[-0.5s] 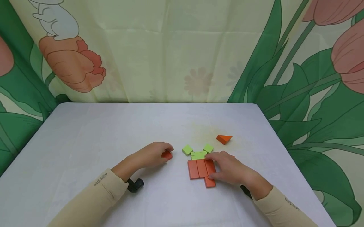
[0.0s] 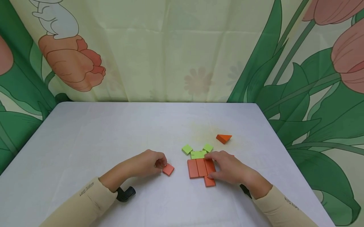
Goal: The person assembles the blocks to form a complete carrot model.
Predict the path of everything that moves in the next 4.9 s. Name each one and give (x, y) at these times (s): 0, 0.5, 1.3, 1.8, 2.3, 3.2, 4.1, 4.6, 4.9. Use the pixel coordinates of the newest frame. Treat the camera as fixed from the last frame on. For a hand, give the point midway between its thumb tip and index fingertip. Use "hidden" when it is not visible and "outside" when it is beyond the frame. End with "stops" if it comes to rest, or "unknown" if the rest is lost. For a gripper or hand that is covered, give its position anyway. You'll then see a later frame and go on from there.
small orange square block: (168, 170) (172, 181) (197, 184) (200, 182) stops
orange rectangular block: hidden hidden hidden hidden hidden (225, 158) (215, 197) (206, 191) (206, 191)
left hand: (164, 169) (173, 180) (201, 175) (203, 174) (201, 167) (195, 162) stops
right hand: (209, 167) (209, 167) (209, 167) (208, 167) (208, 167) (225, 158) (217, 197) (208, 186) (208, 187)

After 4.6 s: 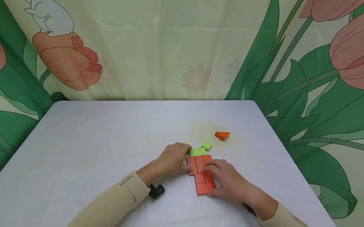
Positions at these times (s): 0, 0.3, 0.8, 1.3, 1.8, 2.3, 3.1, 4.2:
orange triangular block: (222, 136) (222, 136) (222, 136) (221, 136) (221, 137) (221, 160) (213, 195) (209, 198)
right hand: (207, 184) (207, 184) (217, 155) (225, 137) (225, 138) (225, 161) (216, 198) (210, 200)

